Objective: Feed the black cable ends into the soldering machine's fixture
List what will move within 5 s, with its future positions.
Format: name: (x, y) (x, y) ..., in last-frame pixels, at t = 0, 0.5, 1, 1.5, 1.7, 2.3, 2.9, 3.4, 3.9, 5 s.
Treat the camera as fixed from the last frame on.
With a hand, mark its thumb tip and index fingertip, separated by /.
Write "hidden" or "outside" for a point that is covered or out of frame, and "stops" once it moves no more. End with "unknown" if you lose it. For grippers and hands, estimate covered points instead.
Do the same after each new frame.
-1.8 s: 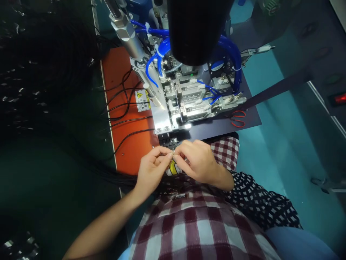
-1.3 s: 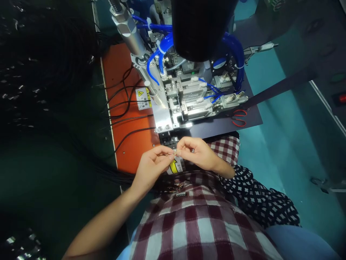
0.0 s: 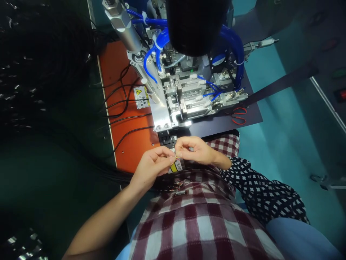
black cable with stripped end: (175, 155) (172, 153) (172, 153) (173, 152) (173, 152) (173, 152) (168, 145) (172, 139) stops
left hand: (176, 157)/(173, 159) (172, 151)/(170, 155) (174, 152)/(171, 155) (174, 152)/(172, 157) (174, 152)/(172, 157) (173, 153)/(172, 154) (164, 145)/(169, 144) (164, 145)/(173, 140) stops
right hand: (176, 155)/(179, 156) (175, 152)/(177, 153) (178, 153)/(178, 154) (178, 150)/(178, 152) (176, 152)/(177, 152) (176, 152)/(179, 155) (178, 139)/(180, 143) (178, 136)/(180, 140) stops

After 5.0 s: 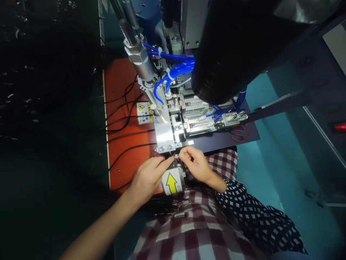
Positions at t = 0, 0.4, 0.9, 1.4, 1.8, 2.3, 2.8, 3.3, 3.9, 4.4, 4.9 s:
left hand: (164, 166)/(173, 158) (164, 166)/(173, 159) (165, 165)/(173, 158) (166, 166)/(173, 158) (166, 165)/(172, 159) (165, 166)/(172, 159) (165, 166)/(172, 159) (166, 166)/(172, 159) (166, 166)/(172, 159) (167, 165)/(173, 159) (164, 163)/(166, 162)

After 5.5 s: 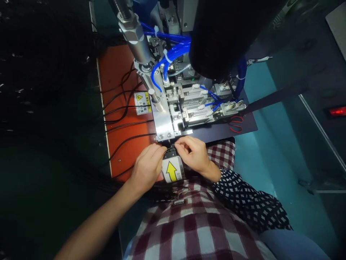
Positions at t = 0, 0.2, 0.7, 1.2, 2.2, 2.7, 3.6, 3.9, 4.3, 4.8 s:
black cable with stripped end: (168, 147) (169, 147) (170, 148) (170, 147) (170, 147) (170, 147) (172, 145) (158, 151) (151, 152) (134, 141)
left hand: (163, 153)/(167, 150) (162, 154)/(169, 150) (161, 153)/(171, 149) (162, 153)/(170, 148) (163, 154)/(171, 149) (162, 153)/(172, 149) (167, 155)/(174, 146) (154, 167)/(156, 152) (149, 168)/(145, 152) (144, 150)/(143, 133)
right hand: (178, 144)/(177, 146) (180, 142)/(179, 145) (177, 151)/(178, 152) (180, 147)/(179, 149) (179, 143)/(179, 148) (177, 141)/(179, 146) (178, 143)/(180, 146) (178, 144)/(180, 146) (179, 142)/(179, 146) (195, 142)/(193, 145)

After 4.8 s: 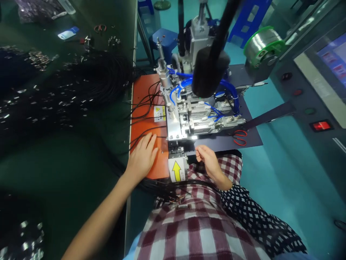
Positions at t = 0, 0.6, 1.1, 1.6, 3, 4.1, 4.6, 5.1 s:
black cable with stripped end: hidden hidden (137, 185) (131, 189) (182, 167) (174, 163) (174, 161) (173, 164)
left hand: (157, 150)/(157, 137) (145, 179)/(144, 186) (135, 181)/(134, 187) (129, 184)/(130, 186) (172, 171)/(180, 160) (173, 162)/(172, 168) (171, 166)/(174, 162) (170, 166)/(176, 167)
right hand: (198, 148)/(196, 151) (199, 151)/(198, 156) (197, 154)/(199, 160) (197, 155)/(199, 162) (184, 167)/(185, 174) (179, 163)/(181, 162) (184, 162)/(184, 166) (179, 164)/(179, 167)

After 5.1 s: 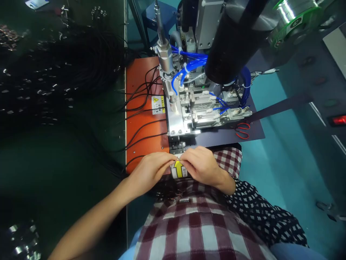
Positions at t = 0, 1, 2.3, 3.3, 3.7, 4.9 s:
black cable with stripped end: (176, 160) (178, 155) (176, 156) (177, 155) stops
left hand: (173, 163)/(179, 164) (178, 158)/(176, 160) (176, 156)/(176, 161) (179, 155)/(180, 156) stops
right hand: (182, 160)/(182, 163) (198, 205)/(187, 197) unknown

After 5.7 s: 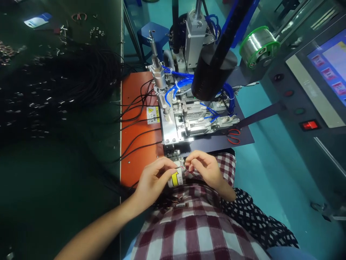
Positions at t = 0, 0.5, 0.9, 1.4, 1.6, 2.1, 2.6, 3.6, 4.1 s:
black cable with stripped end: (177, 168) (179, 172) (176, 165) (173, 162) (172, 161) (174, 165) stops
left hand: (175, 169)/(176, 171) (178, 172)/(179, 174) (176, 167)/(174, 170) (176, 164)/(171, 166) (177, 163)/(170, 165) (178, 166)/(172, 169) (179, 168)/(172, 169) stops
right hand: (189, 161)/(185, 164) (189, 168)/(187, 170) (189, 154)/(185, 159) (184, 163)/(180, 158) (182, 170)/(175, 161) (176, 163)/(178, 165) (177, 166)/(180, 167) (176, 170)/(178, 174) (177, 169)/(177, 168)

